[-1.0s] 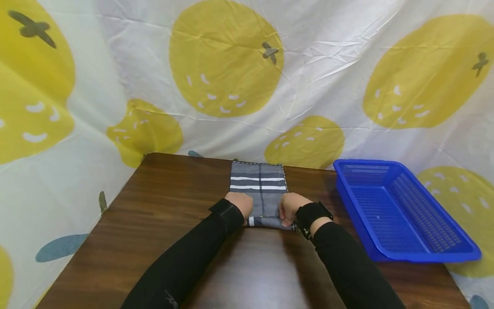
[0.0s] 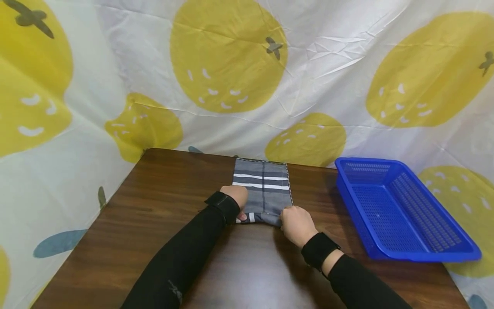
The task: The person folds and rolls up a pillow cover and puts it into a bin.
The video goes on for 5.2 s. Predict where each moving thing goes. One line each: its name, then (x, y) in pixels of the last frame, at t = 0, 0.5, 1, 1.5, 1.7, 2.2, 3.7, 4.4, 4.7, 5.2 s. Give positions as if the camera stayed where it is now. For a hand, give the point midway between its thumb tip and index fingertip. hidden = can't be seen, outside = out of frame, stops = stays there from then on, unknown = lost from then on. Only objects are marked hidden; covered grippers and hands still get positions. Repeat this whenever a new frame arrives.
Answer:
right hand: (278, 221) (277, 216) (277, 215) (278, 213) (278, 213) (277, 213) stops

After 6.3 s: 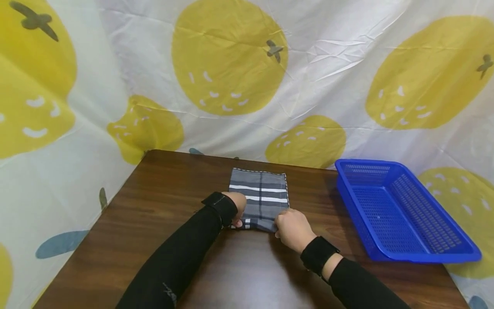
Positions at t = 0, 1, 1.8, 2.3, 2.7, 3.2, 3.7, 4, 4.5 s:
left hand: (231, 215) (239, 213) (236, 212) (236, 207) (235, 208) (231, 208) (231, 209) (233, 207) (239, 205)

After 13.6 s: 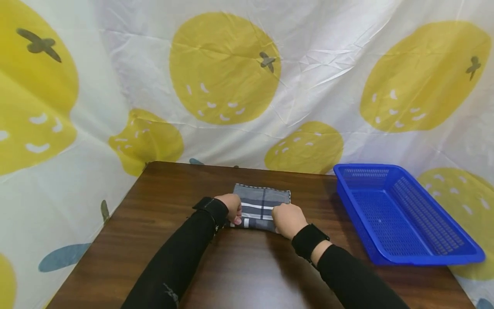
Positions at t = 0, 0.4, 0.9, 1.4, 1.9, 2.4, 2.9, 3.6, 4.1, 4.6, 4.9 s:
left hand: (234, 216) (234, 219) (235, 224) (235, 225) (236, 224) (235, 220) (234, 221) (234, 217) (238, 226) (234, 218) (235, 216)

